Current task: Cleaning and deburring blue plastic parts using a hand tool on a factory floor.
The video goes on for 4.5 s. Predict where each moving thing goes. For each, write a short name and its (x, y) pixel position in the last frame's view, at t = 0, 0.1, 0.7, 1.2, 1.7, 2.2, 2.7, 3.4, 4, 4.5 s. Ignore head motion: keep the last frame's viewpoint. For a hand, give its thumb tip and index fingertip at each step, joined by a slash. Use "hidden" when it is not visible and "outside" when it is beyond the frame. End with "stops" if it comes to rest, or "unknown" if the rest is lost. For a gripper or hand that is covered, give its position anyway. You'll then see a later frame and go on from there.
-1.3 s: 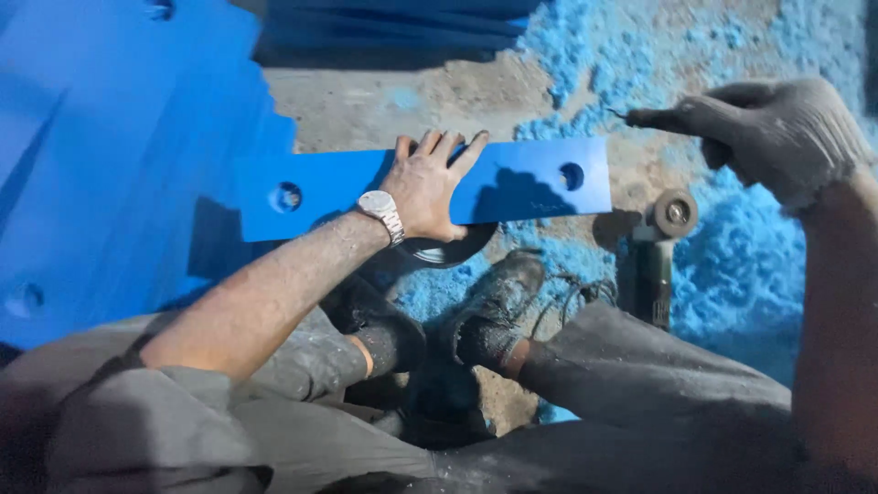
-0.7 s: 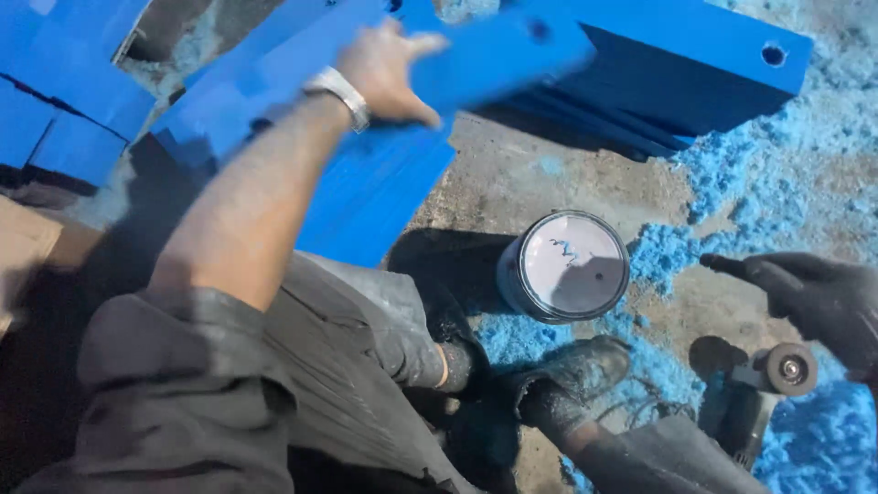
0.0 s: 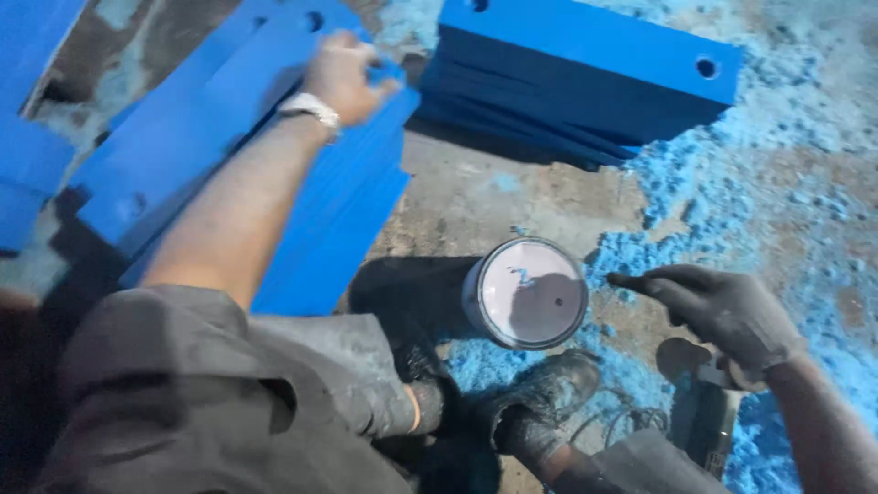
blue plastic plate with two holes: (590, 36) (590, 36) (584, 61) (536, 234) (505, 260) (505, 262) (506, 264) (512, 262) stops
dark-handled deburring tool: (645, 285) (636, 294) (676, 297) (729, 278) (684, 288) (678, 285) (678, 282) (666, 312) (675, 292) (655, 316)
left hand: (393, 87)/(378, 66) (467, 96)/(460, 58) (572, 119)/(614, 27) (521, 289)/(555, 193) (524, 312)/(555, 227) (525, 310)/(555, 228) (527, 311)/(560, 228) (541, 314)/(568, 227) stops
right hand: (655, 285)/(659, 279) (643, 292)/(648, 286) (692, 300)/(677, 297) (731, 292)/(739, 271) (681, 299)/(688, 283) (669, 296)/(686, 279) (675, 288)/(691, 284) (658, 318)/(683, 329) (658, 295)/(682, 291) (649, 317)/(675, 325)

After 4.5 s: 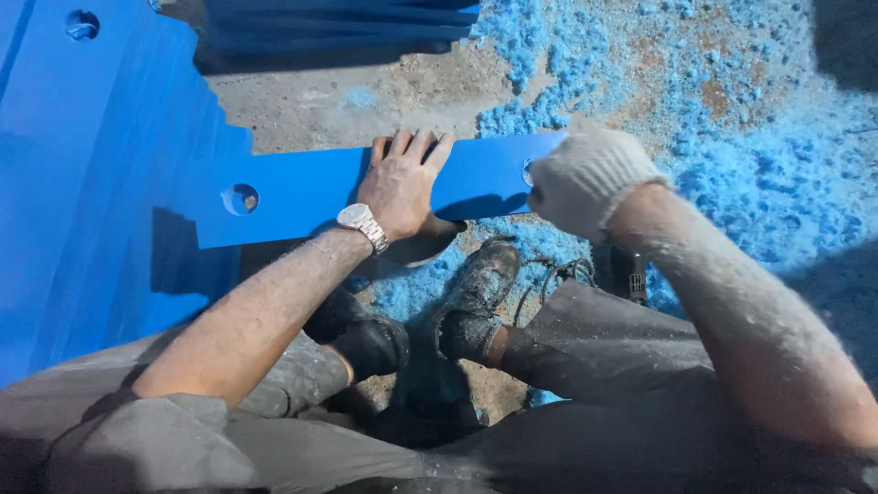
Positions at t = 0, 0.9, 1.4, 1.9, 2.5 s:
dark-handled deburring tool: (543, 192) (560, 142) (551, 163) (550, 146) (583, 172)
left hand: (453, 229)/(448, 133) (438, 229)/(447, 139) (440, 226)/(449, 138) (435, 228)/(449, 138) (452, 232)/(447, 135)
right hand: (537, 194)/(565, 194) (553, 134)/(571, 128) (532, 173)/(557, 158) (544, 139)/(564, 128) (575, 155)/(602, 154)

